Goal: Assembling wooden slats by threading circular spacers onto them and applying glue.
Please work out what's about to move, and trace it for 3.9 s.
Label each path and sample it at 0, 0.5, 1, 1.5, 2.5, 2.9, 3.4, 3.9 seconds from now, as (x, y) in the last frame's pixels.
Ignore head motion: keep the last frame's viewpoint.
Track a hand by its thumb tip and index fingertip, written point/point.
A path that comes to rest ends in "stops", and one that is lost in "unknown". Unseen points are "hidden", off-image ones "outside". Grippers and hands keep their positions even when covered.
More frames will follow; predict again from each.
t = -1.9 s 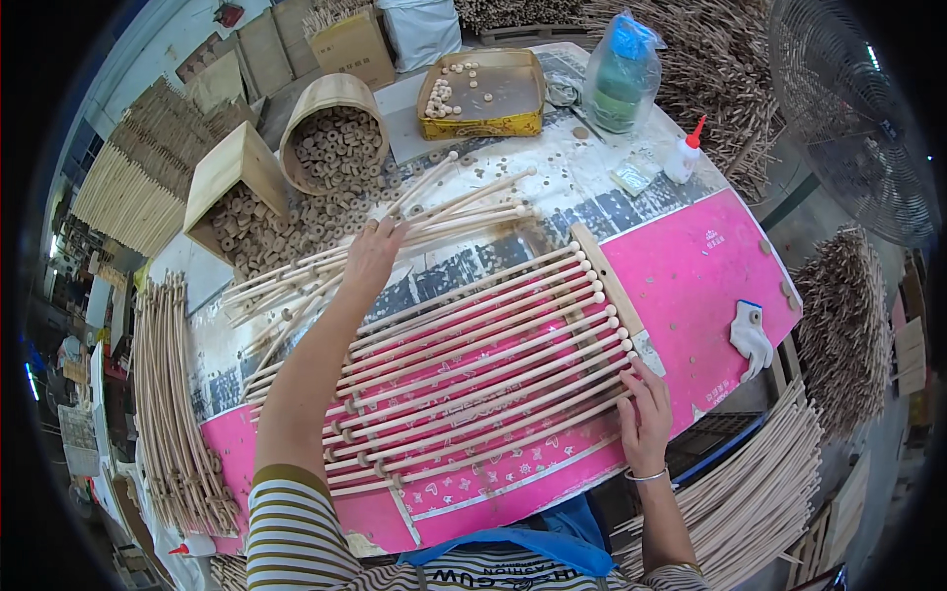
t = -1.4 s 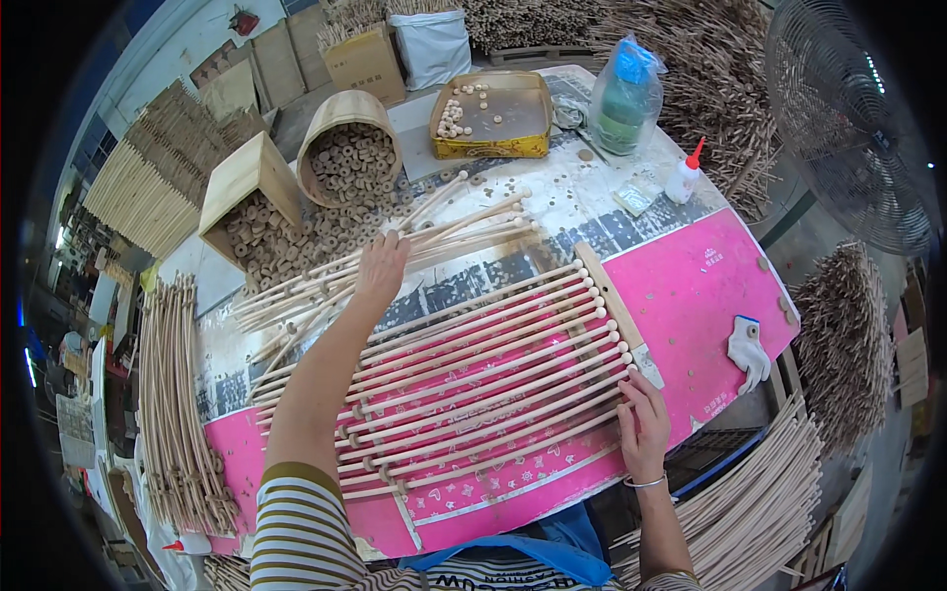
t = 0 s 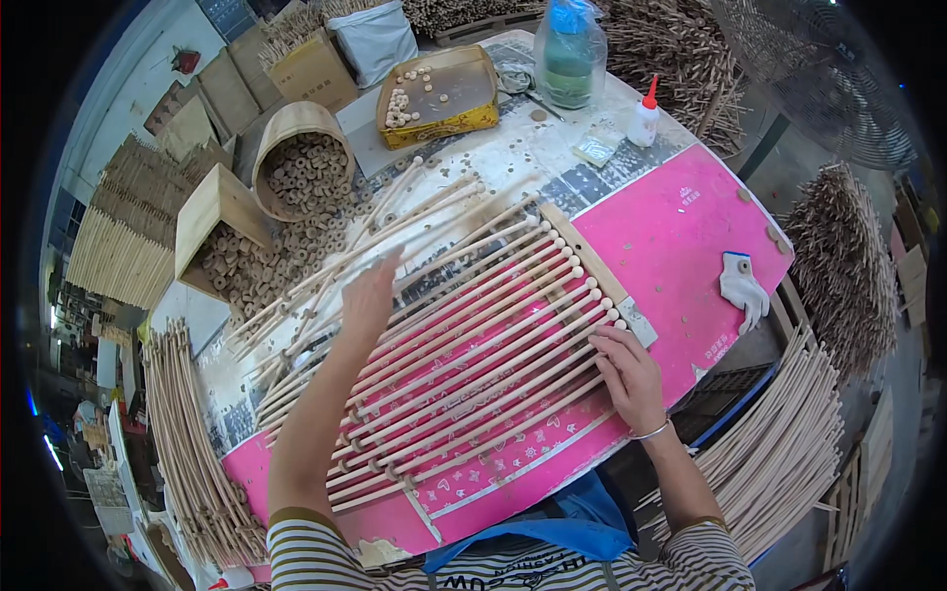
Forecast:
wooden stick with round end knob: hidden (375, 266) (376, 267) (385, 268) (391, 272) (404, 277) (452, 324) (493, 460)
wooden stick with round end knob: (388, 281) (384, 296) (383, 302) (397, 295) (397, 295) (397, 295) hidden hidden
left hand: (388, 278)/(399, 249) (387, 275)/(389, 254) (382, 269)/(386, 260) (383, 281)/(389, 270) (390, 289)/(396, 269) (408, 292)/(416, 276) (372, 364)/(389, 344) (481, 468)/(493, 443)
right hand: (603, 360)/(597, 339) (583, 325)/(575, 308) (514, 225)/(508, 219) (518, 205)/(514, 202) (532, 207)/(519, 199) (543, 204)/(532, 197) (610, 224)/(600, 207) (641, 365)/(640, 353)

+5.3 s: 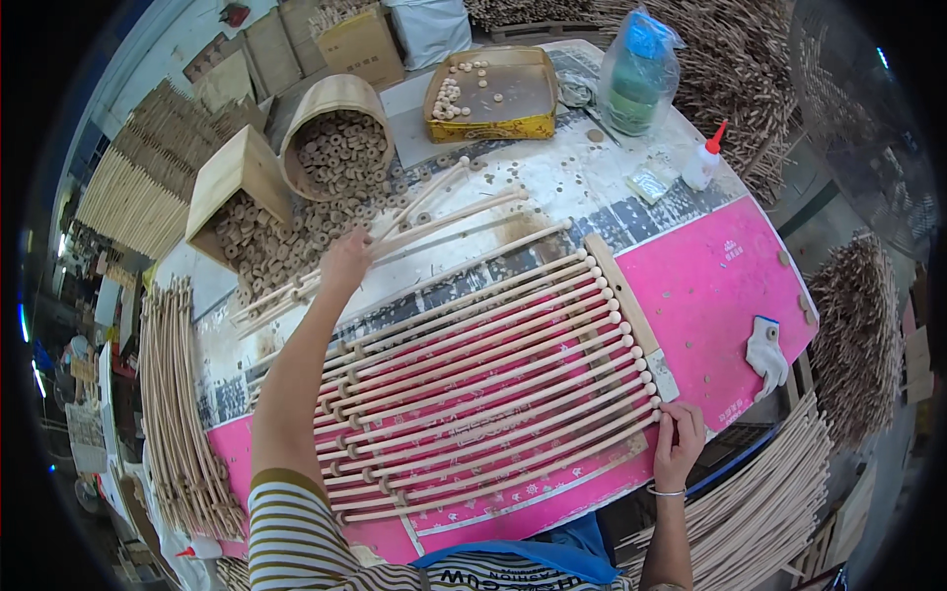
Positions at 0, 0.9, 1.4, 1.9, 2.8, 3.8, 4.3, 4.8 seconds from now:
bunch of knobbed wooden sticks: (370, 251) (384, 271) (400, 275) (397, 279) (418, 270) (397, 282) (404, 279) (415, 274)
left hand: (364, 261)/(363, 242) (378, 283)/(384, 270) (395, 287)/(408, 258) (402, 284)/(413, 271) (414, 273)/(432, 260) (414, 270)/(429, 260) (413, 273)/(427, 263) (418, 286)/(418, 261)

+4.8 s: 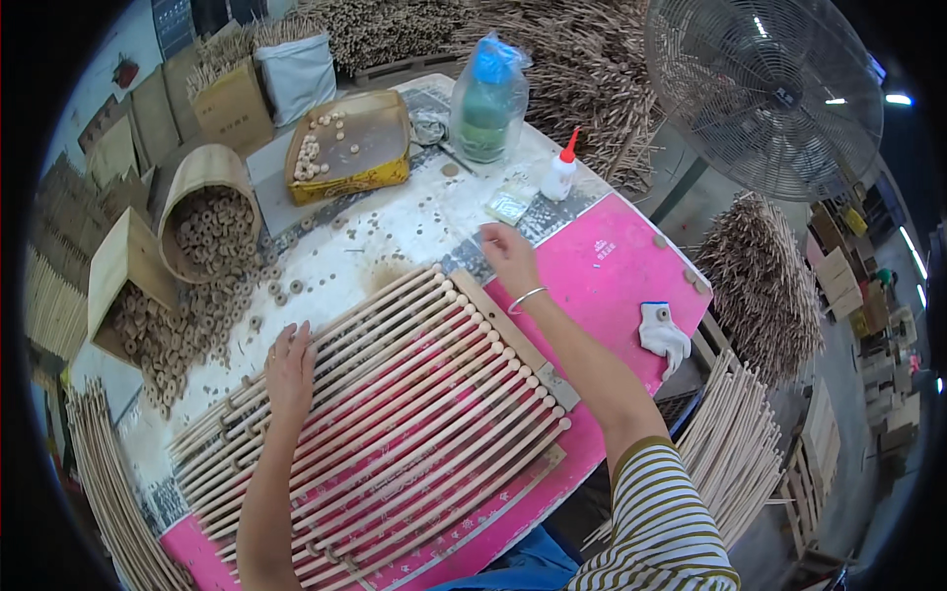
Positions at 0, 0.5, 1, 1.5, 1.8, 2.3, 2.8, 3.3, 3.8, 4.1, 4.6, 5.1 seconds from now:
white glue bottle with red nozzle: (559, 173) (560, 173) (514, 245) (510, 522) (523, 577) (523, 579) (532, 577) (539, 573) (542, 576) (546, 577) (540, 573) (541, 582)
bunch of knobbed wooden sticks: (303, 340) (298, 337) (294, 349) (247, 414) stops
left hand: (309, 351)/(304, 326) (321, 361)/(304, 327) (327, 360)/(307, 324) (465, 518)/(461, 496) (468, 578)/(463, 562) (458, 589)/(454, 575) (444, 575)/(434, 564) (455, 570)/(449, 565) (439, 561)/(443, 565) (437, 562)/(448, 549) (470, 563)/(464, 559) (443, 548)/(442, 542)
right hand: (483, 246)/(482, 230) (543, 185)/(583, 167) (528, 257)/(508, 233) (546, 509)/(477, 480) (564, 555)/(484, 533) (558, 568)/(488, 524) (551, 574)/(513, 510) (559, 570)/(518, 506) (572, 560)/(507, 529) (579, 556)/(508, 537) (569, 558)/(505, 527) (573, 557)/(502, 546)

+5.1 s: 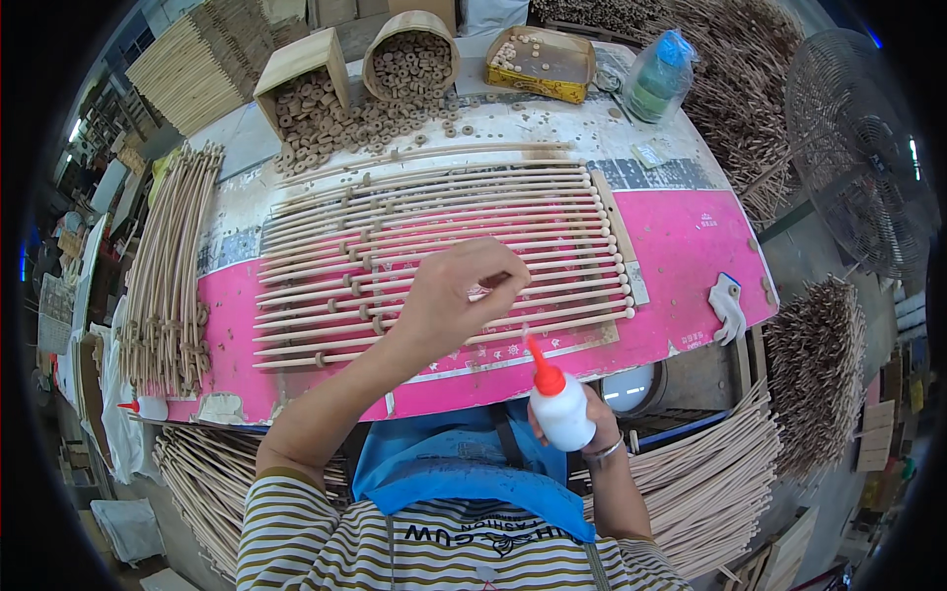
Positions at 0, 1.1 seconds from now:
left hand: (519, 289)/(520, 285) (501, 318)/(503, 313)
right hand: (592, 406)/(530, 386) (586, 400)/(547, 366)

